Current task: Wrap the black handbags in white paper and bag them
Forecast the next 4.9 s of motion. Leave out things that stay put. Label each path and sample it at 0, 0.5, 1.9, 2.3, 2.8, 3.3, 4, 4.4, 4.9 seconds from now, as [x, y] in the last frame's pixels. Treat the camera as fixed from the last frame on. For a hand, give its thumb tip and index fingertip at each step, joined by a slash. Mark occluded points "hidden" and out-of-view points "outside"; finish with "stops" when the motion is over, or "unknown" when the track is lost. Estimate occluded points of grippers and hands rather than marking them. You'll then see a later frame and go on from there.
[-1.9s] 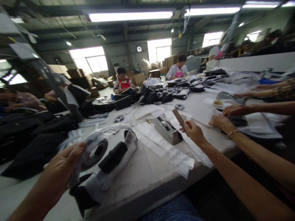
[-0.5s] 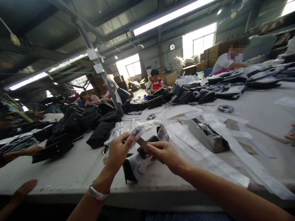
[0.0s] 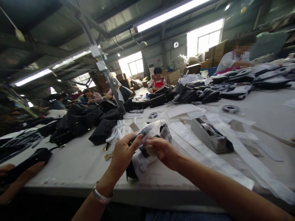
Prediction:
black handbag wrapped in white paper: [145, 157] [149, 153] [151, 150] [153, 146] [156, 145] [156, 143] [151, 144] [151, 144] [150, 148]
brown and white cardboard strip: [148, 148] [138, 130] [143, 141] [148, 144] [148, 142] [147, 141] [141, 138] stops
left hand: [142, 137]/[143, 136] [142, 138]/[137, 127] [143, 144]/[143, 146] [142, 151]/[143, 138] [149, 150]/[145, 136] [148, 146]/[143, 135] [143, 142]/[136, 133] [141, 141]/[134, 133] [142, 143]/[133, 133]
right hand: [147, 139]/[144, 142] [146, 136]/[148, 144] [149, 143]/[150, 147] [146, 145]/[145, 143] [151, 144]/[149, 144] [152, 143]/[148, 144] [212, 126]/[214, 132] [226, 136]/[223, 140] [220, 143]/[224, 149]

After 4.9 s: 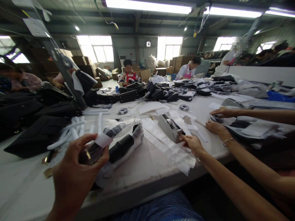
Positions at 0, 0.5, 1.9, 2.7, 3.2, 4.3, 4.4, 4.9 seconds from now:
black handbag wrapped in white paper: [118, 150] [116, 151] [114, 146] [118, 144] [119, 141] hidden hidden [117, 150]
brown and white cardboard strip: [103, 141] [103, 141] [103, 148] [105, 144] [105, 145] hidden hidden [121, 137]
left hand: [106, 146]/[93, 135] [106, 148]/[96, 137] [105, 153]/[104, 142] [107, 151]/[103, 139] [110, 152]/[107, 139] [66, 153]/[63, 153] [70, 152]/[68, 151] [62, 149]/[61, 149]
right hand: [179, 135]/[181, 139] [147, 146]/[144, 145] [110, 150]/[107, 150] [109, 146]/[108, 146] [116, 140]/[112, 143] unknown

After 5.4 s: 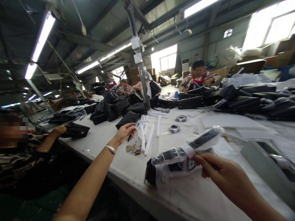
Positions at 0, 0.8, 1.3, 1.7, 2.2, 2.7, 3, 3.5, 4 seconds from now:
black handbag wrapped in white paper: [177, 165] [181, 166] [184, 173] [184, 179] [180, 173] [176, 171] [174, 170] [176, 169] [177, 168]
brown and white cardboard strip: [189, 150] hidden hidden hidden [197, 169] [197, 169] [197, 169] [197, 169] [193, 160]
small hang tag with string: [135, 132] [177, 138] [186, 148] [190, 159] [182, 163] [176, 172] [169, 162] [169, 158] [170, 156]
left hand: [136, 126]/[135, 125] [172, 115]/[173, 110] [176, 113]/[175, 107] [191, 130]/[190, 124] [172, 132]/[172, 126] [173, 147]/[174, 143] [165, 151]/[167, 151] [168, 156]/[180, 150] [168, 151]/[176, 146]
right hand: [196, 159]/[195, 163] [171, 146]/[169, 129] [179, 156]/[179, 132] [193, 154]/[183, 147] [179, 171]/[174, 153] [178, 176]/[171, 182] [171, 163]/[165, 163] [169, 156]/[163, 164] [170, 156]/[165, 166]

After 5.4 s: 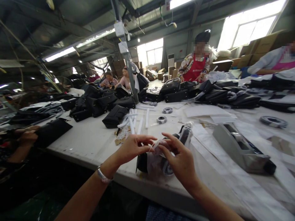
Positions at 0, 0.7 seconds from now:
left hand: [154, 151]/[157, 140] [154, 147]/[156, 133]

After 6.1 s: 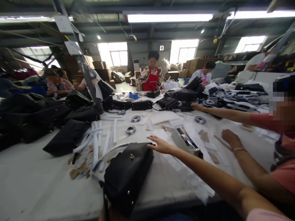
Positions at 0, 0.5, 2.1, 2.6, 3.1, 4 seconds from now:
black handbag with gold clasp: [128, 175] [135, 172] hidden hidden [139, 173] [134, 177]
white wrapping sheet: hidden hidden [165, 122] [160, 122] [149, 113] [131, 179]
left hand: [110, 195]/[121, 187] [104, 178]/[100, 173] unknown
right hand: [147, 147]/[146, 138] [161, 161]/[159, 153] [167, 121]/[164, 117] [166, 121]/[166, 119] [158, 119]/[156, 118] [143, 185]/[135, 171]

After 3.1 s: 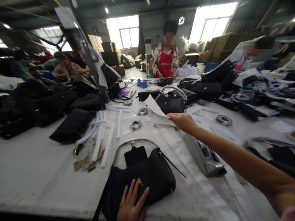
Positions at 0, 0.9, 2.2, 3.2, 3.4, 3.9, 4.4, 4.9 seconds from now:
white wrapping sheet: [158, 109] [131, 188] [139, 181] [141, 180] [148, 177] [145, 175] [143, 173] [139, 170]
left hand: [140, 200]/[149, 189] [144, 207]/[144, 192] [141, 192]/[140, 175] [139, 192]/[139, 177] [142, 198]/[142, 182] unknown
right hand: [169, 119]/[167, 117] [144, 202]/[136, 180] [148, 207]/[138, 182] [150, 202]/[141, 188] [150, 202]/[140, 189] unknown

